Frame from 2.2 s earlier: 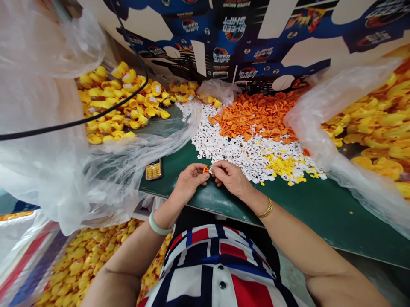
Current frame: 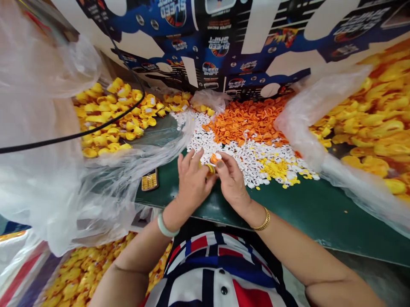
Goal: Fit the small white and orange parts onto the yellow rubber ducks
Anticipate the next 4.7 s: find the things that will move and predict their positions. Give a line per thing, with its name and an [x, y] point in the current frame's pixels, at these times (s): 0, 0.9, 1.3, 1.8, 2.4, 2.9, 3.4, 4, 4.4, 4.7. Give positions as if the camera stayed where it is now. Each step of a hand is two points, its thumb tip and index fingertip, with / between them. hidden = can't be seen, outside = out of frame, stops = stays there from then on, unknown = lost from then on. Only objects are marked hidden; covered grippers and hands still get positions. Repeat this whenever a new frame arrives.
orange duck beak: [213, 159] [228, 180] [226, 192] [226, 193] [227, 179] [233, 173] [228, 174] [227, 170] [225, 168] [219, 167]
white duck eye piece: [218, 156] [230, 175] hidden hidden hidden hidden hidden hidden hidden hidden
yellow duck half with white mechanism: [209, 169] [213, 194] [217, 197] [216, 200] [216, 188] [223, 181] [221, 181] [219, 179] [217, 177] [212, 176]
plain yellow duck half: hidden hidden hidden hidden hidden hidden hidden hidden [348, 149] [240, 200]
left hand: [214, 174]/[212, 173] [218, 187]/[220, 179] [222, 189]/[223, 181] [219, 186]/[224, 186] [219, 177]/[226, 166] [221, 163]/[229, 165] [218, 165]/[225, 167] [218, 161]/[225, 164] [216, 160]/[222, 162] [209, 160]/[217, 162]
right hand: [219, 161]/[216, 154] [229, 183]/[227, 174] [227, 195]/[227, 188] [228, 198]/[222, 184] [281, 189]/[276, 185] [259, 189]/[258, 190] [229, 200]/[223, 197] [333, 155]/[331, 157] [338, 156]/[342, 146] [245, 191]/[238, 183]

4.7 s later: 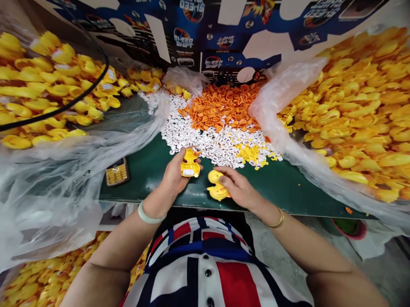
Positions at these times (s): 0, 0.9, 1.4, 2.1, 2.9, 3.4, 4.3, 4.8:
orange duck beak: [197, 154] hidden hidden hidden hidden [185, 166] hidden hidden
white duck eye piece: hidden hidden hidden hidden [197, 172] [178, 166] hidden hidden
yellow duck half with white mechanism: [190, 164] [183, 176] [181, 177] [179, 177] [191, 179] [185, 176] [168, 198] [137, 246]
plain yellow duck half: [218, 185] [192, 174] [189, 174] [188, 175] [195, 176] [189, 175] [172, 198] [140, 245]
left hand: [186, 147]/[195, 149] [175, 154]/[197, 159] [172, 155]/[194, 160] [171, 155]/[193, 160] [196, 188]/[193, 165] [189, 179]/[182, 161] [160, 173]/[168, 181] [152, 212]/[147, 223]
right hand: [222, 176]/[216, 169] [193, 187]/[187, 172] [189, 185]/[183, 174] [189, 185]/[181, 176] [191, 187]/[191, 170] [187, 190]/[189, 169] [170, 217]/[174, 187] [185, 185]/[183, 181]

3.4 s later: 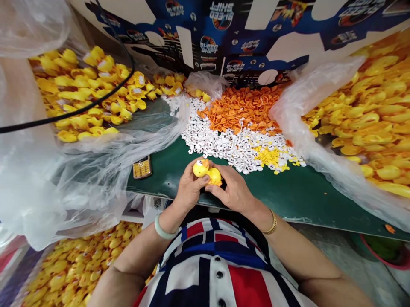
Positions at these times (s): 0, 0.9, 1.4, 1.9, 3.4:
yellow duck half with white mechanism: [206, 173] [189, 193] [160, 234] hidden hidden
plain yellow duck half: [209, 172] [193, 193] [162, 233] hidden hidden
orange duck beak: hidden hidden hidden [237, 126] [197, 172]
left hand: [210, 176]/[202, 159] [184, 168]/[189, 177] [174, 204]/[168, 215] [152, 242]/[143, 253] [203, 175]/[199, 168]
right hand: [206, 187]/[209, 167] [191, 210]/[194, 183] [205, 182]/[202, 178] [236, 129]/[237, 130] [206, 164]/[204, 169]

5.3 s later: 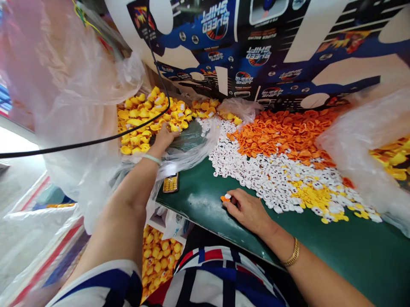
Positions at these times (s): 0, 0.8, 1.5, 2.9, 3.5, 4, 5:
orange duck beak: [224, 199] [258, 213] [254, 219] [262, 192] [262, 191] [263, 189] [252, 196]
white duck eye piece: [227, 196] [261, 207] hidden hidden hidden hidden hidden
yellow duck half with white mechanism: hidden [239, 211] [242, 227] [252, 199] [252, 199] [251, 196] [241, 204]
plain yellow duck half: hidden hidden hidden hidden hidden [402, 164] [283, 218]
right hand: [225, 201]/[226, 196] [261, 217]/[261, 209] [256, 230]/[249, 209] [260, 222]/[252, 218] [335, 194]/[328, 191] outside [295, 240]/[286, 218]

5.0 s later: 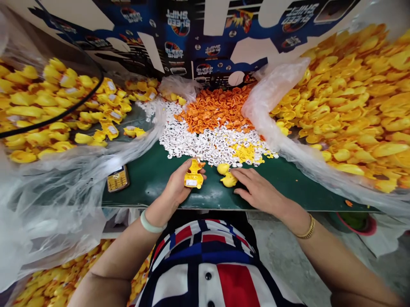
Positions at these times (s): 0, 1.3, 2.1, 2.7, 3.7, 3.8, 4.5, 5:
orange duck beak: [202, 165] hidden hidden [186, 172] hidden hidden hidden hidden
white duck eye piece: hidden hidden [199, 173] [181, 172] hidden hidden hidden hidden
plain yellow duck half: [227, 175] [195, 177] [197, 177] [193, 179] hidden hidden hidden hidden
yellow duck half with white mechanism: [134, 131] [134, 131] [134, 131] [134, 131] [137, 126] [137, 125] [209, 184] [202, 170]
left hand: [193, 159]/[199, 159] [186, 156]/[202, 167] [200, 186]/[197, 168] [192, 179]/[187, 164] [139, 125]/[132, 119] [139, 124]/[131, 117] [215, 188]/[218, 171] [209, 172]/[206, 159]
right hand: [236, 187]/[228, 174] [197, 190]/[193, 178] [193, 188]/[197, 171] [189, 193]/[197, 177] [196, 189]/[192, 183] [196, 187]/[192, 180] [215, 176]/[207, 177] [238, 128]/[239, 130]

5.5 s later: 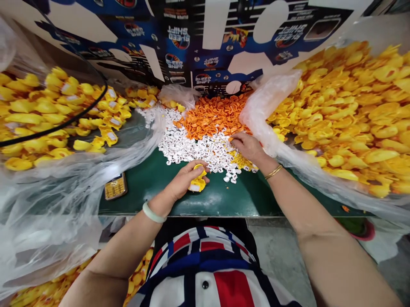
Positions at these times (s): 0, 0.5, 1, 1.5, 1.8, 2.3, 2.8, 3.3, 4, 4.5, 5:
yellow duck half with white mechanism: [198, 179] [196, 192] [191, 211] [192, 189] [192, 190] [193, 192] [188, 194] [191, 193] [196, 192] [199, 198] [199, 198]
orange duck beak: [231, 139] [209, 178] [207, 202] [201, 173] [200, 175] [202, 176] [197, 178] [200, 179] [201, 179] [206, 183] [209, 182]
white duck eye piece: hidden hidden hidden hidden hidden [215, 174] [204, 178] [207, 176] [205, 179] [211, 182] [212, 177]
left hand: [204, 167]/[207, 165] [209, 172]/[211, 177] [205, 203]/[209, 198] [203, 176]/[202, 173] [202, 177]/[201, 174] [204, 180]/[202, 175] [196, 180]/[199, 176] [200, 183]/[200, 177] [205, 185]/[202, 177] [208, 187]/[208, 181] [200, 177]/[204, 180]
right hand: [234, 140]/[229, 139] [216, 171]/[208, 176] [214, 190]/[201, 187] [216, 169]/[212, 170] [218, 177]/[212, 174] [218, 169]/[217, 172] [207, 176]/[204, 180] [206, 177]/[208, 173] [208, 180]/[205, 180] [212, 182]/[209, 182] [212, 187]/[210, 174]

